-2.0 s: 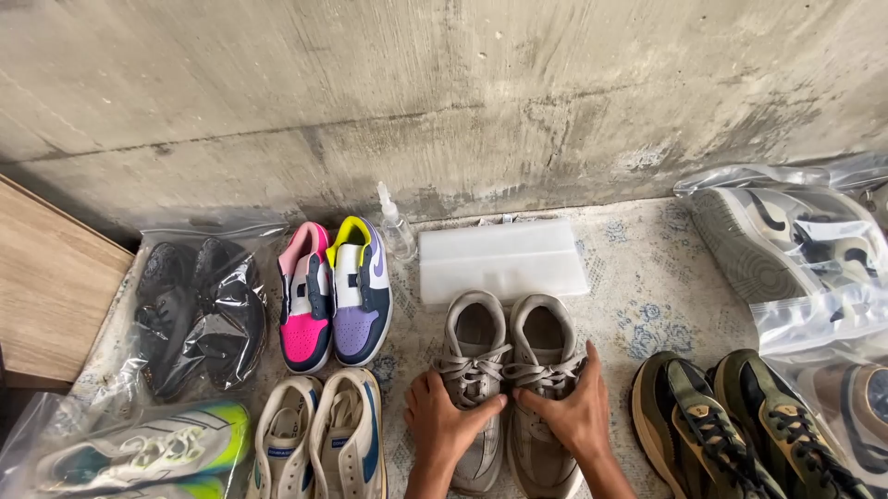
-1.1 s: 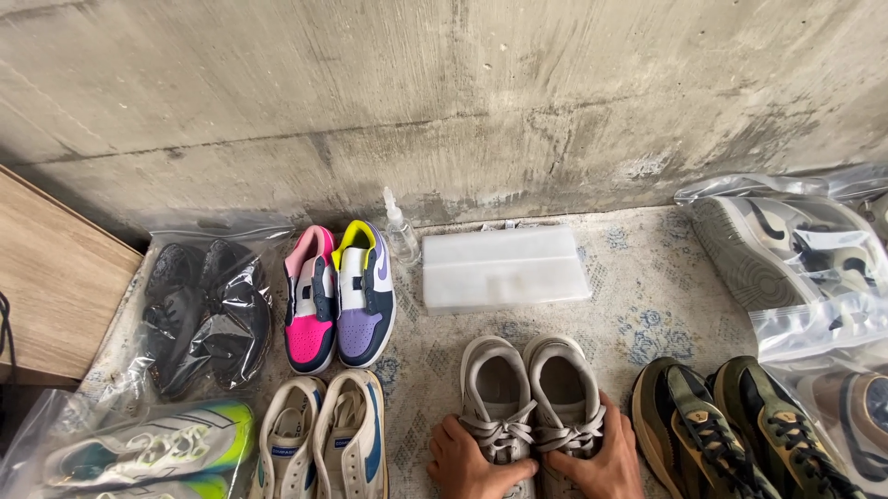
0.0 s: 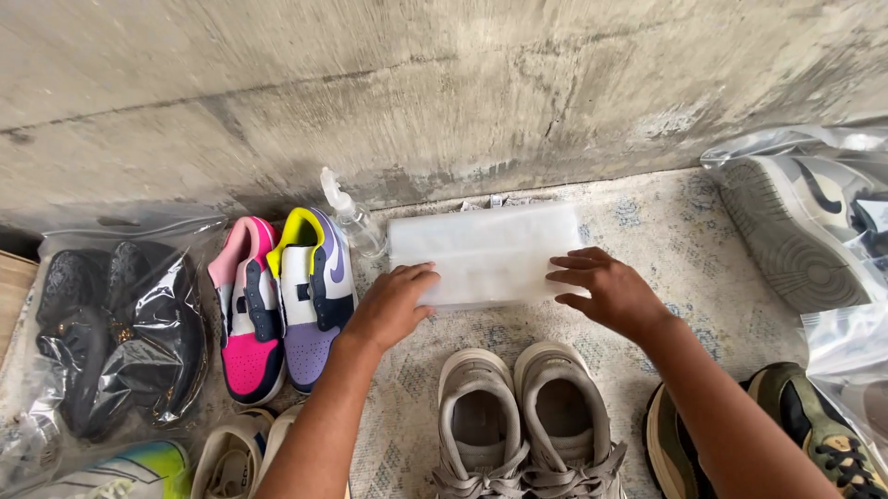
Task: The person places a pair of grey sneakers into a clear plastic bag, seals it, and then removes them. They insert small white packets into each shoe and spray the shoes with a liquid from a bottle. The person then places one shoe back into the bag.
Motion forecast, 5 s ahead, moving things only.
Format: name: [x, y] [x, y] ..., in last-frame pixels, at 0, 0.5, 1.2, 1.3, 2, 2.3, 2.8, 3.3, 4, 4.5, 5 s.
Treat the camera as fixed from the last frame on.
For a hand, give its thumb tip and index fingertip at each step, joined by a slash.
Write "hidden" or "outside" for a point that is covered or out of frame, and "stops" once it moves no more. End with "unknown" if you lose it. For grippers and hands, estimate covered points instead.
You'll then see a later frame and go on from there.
folded stack of plastic bags: [486, 255] [483, 255] [487, 237] [488, 239] [488, 240] [486, 253] [494, 239] [481, 245] [488, 257] stops
left hand: [427, 309]/[437, 279] [420, 273]/[424, 276] [401, 196]/[409, 193] [401, 191]/[411, 189] [400, 192]/[405, 186] [409, 214]/[415, 208] [399, 214]/[404, 211] [401, 214]/[401, 217] [409, 233]/[408, 233] [408, 238]/[409, 238] [409, 314]/[422, 283]
right hand: [562, 299]/[548, 278] [566, 260]/[559, 256] [558, 273]/[555, 254] [535, 294]/[531, 271] [525, 286]/[545, 252] [555, 271]/[573, 239] [586, 243]/[593, 238] [562, 254]/[569, 253] [569, 262]/[577, 255] [589, 240]/[599, 242] [599, 241]/[603, 241]

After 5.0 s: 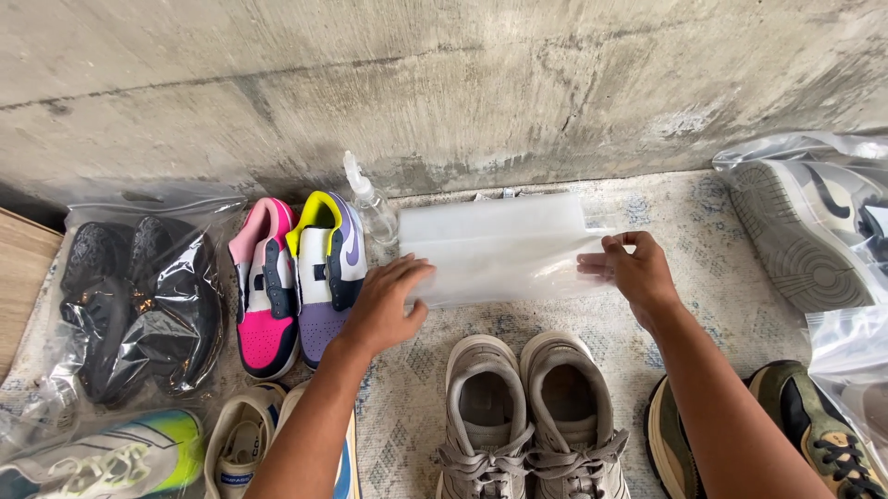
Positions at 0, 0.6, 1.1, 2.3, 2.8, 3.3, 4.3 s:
clear zip plastic bag: [527, 272] [541, 273] [545, 268] hidden hidden [746, 422] [651, 389]
left hand: [419, 301]/[433, 272] [415, 307]/[426, 283] [418, 303]/[422, 293] [489, 282]/[485, 275] [515, 292]/[519, 287] [545, 285]/[570, 245] [484, 294]/[495, 296]
right hand: [610, 239]/[613, 240] [635, 234]/[639, 234] [652, 233]/[656, 231] unknown

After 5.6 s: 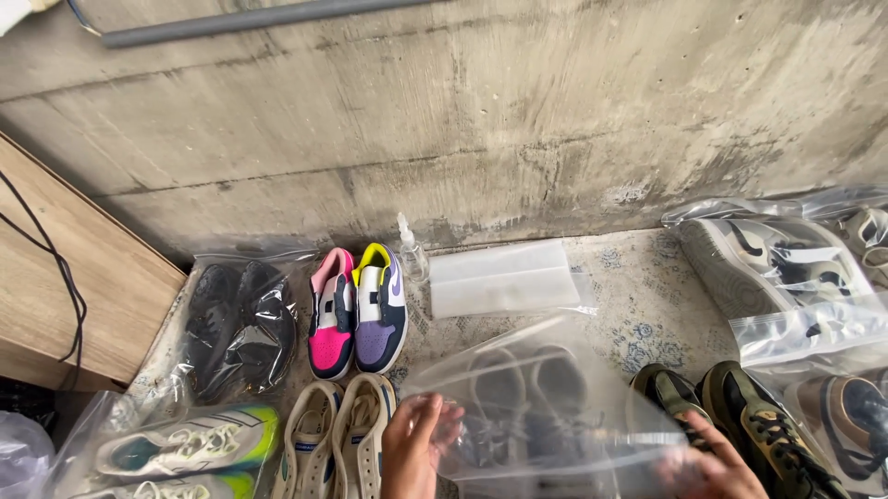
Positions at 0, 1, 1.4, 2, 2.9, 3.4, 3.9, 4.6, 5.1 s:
clear zip plastic bag: [548, 413] [550, 430] [536, 421] [505, 416] [524, 417] [512, 405] [523, 413] [540, 417] [533, 417]
left hand: [435, 405]/[441, 401] [413, 402]/[444, 406] [392, 395]/[410, 388] [374, 448]/[373, 403] [350, 377]/[351, 339] [446, 418]/[438, 402] [434, 418]/[433, 413] [468, 462]/[466, 453] [464, 459]/[456, 446]
right hand: [699, 452]/[688, 418] [703, 447]/[681, 430] [691, 453]/[684, 445] [644, 486]/[646, 456] [667, 495]/[666, 481] [672, 465]/[654, 455] [615, 368]/[608, 366] [645, 460]/[638, 464] [625, 489]/[632, 454]

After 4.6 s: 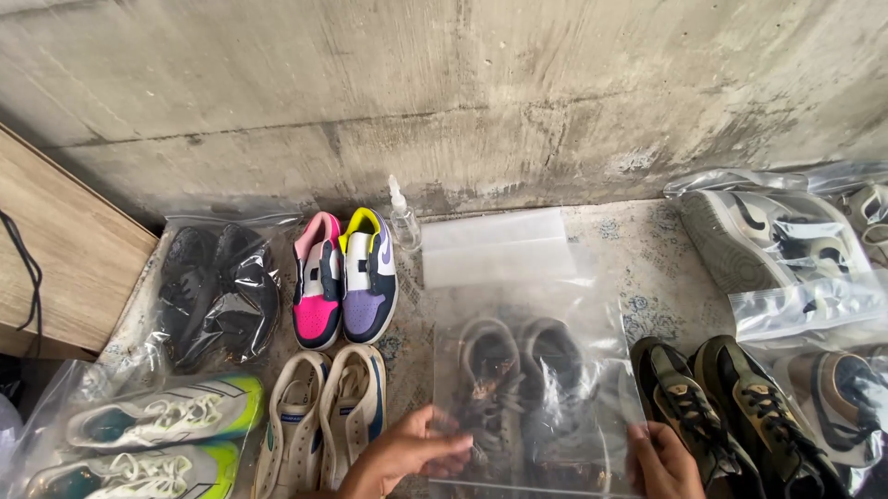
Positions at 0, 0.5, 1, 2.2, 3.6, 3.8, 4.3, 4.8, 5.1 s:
clear zip plastic bag: [534, 388] [527, 388] [521, 392] [531, 378] [534, 397] [532, 401] [531, 392] [515, 391] [502, 393]
left hand: [461, 433]/[459, 423] [457, 430]/[448, 416] [449, 437]/[445, 431] [444, 408]/[438, 392] [589, 437]/[581, 443] [586, 453]/[580, 459] [567, 445]/[560, 448] [560, 443]/[574, 420] [588, 421]/[585, 424]
right hand: [637, 430]/[629, 433] [615, 457]/[622, 423] [627, 427]/[612, 430] [630, 431]/[615, 431] [626, 436]/[629, 401] [611, 436]/[612, 419] [627, 427]/[611, 413] [603, 435]/[590, 434] [596, 448]/[580, 440]

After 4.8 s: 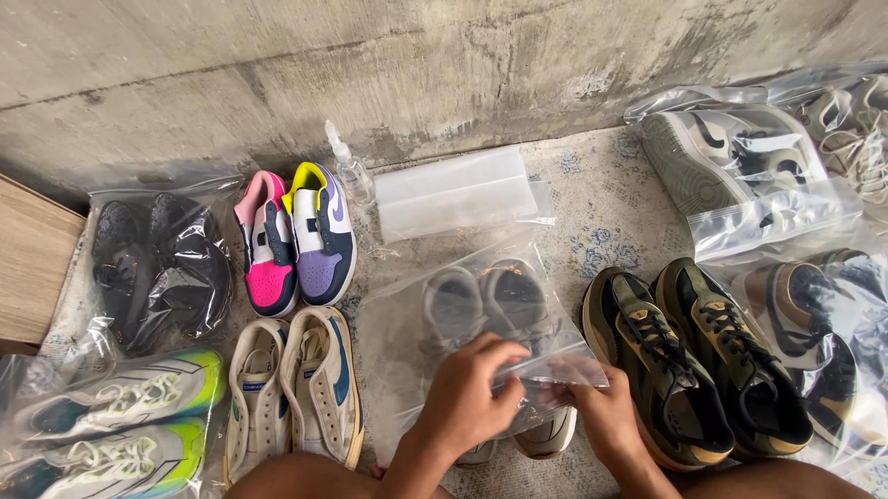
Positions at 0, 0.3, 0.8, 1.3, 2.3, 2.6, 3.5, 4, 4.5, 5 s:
clear zip plastic bag: [472, 337] [461, 341] [465, 343] [472, 335] [472, 338] [473, 338] [483, 334] [487, 332] [487, 332] [493, 329]
left hand: [515, 382]/[528, 358] [544, 358]/[542, 360] [545, 347]/[548, 345] [554, 339]/[555, 331] [563, 342]/[567, 335] [562, 343]/[568, 339] [561, 346]/[558, 340] [547, 349]/[549, 348] stops
right hand: [562, 370]/[550, 370] [555, 382]/[541, 377] [553, 370]/[543, 377] [579, 364]/[570, 345] [580, 354]/[582, 354] [577, 358]/[581, 354] [578, 359]/[581, 339] [569, 347]/[557, 345] stops

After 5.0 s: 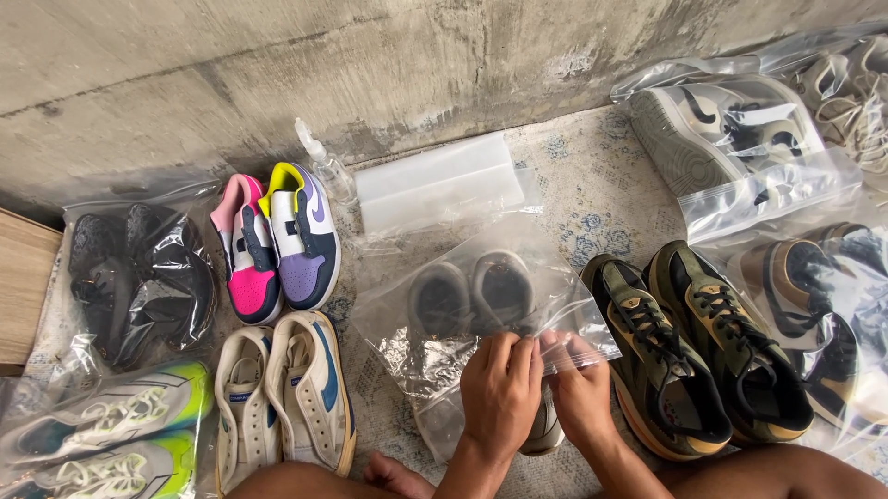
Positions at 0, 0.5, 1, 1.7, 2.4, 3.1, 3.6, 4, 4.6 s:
clear zip plastic bag: [479, 327] [479, 324] [481, 319] [492, 306] [497, 306] [506, 304] [503, 308] [516, 294] [531, 300]
left hand: [535, 343]/[534, 339] [532, 342]/[530, 336] [519, 351]/[516, 345] [520, 359]/[517, 347] [519, 361]/[513, 349] [515, 364]/[508, 354] [495, 354]/[487, 346] [507, 362]/[496, 347] [491, 359]/[484, 345]
right hand: [552, 341]/[539, 343] [548, 343]/[535, 340] [543, 345]/[533, 344] [537, 357]/[530, 345] [536, 359]/[530, 346] [541, 357]/[532, 345] [532, 353]/[520, 353] [527, 358]/[516, 351] [523, 360]/[514, 352]

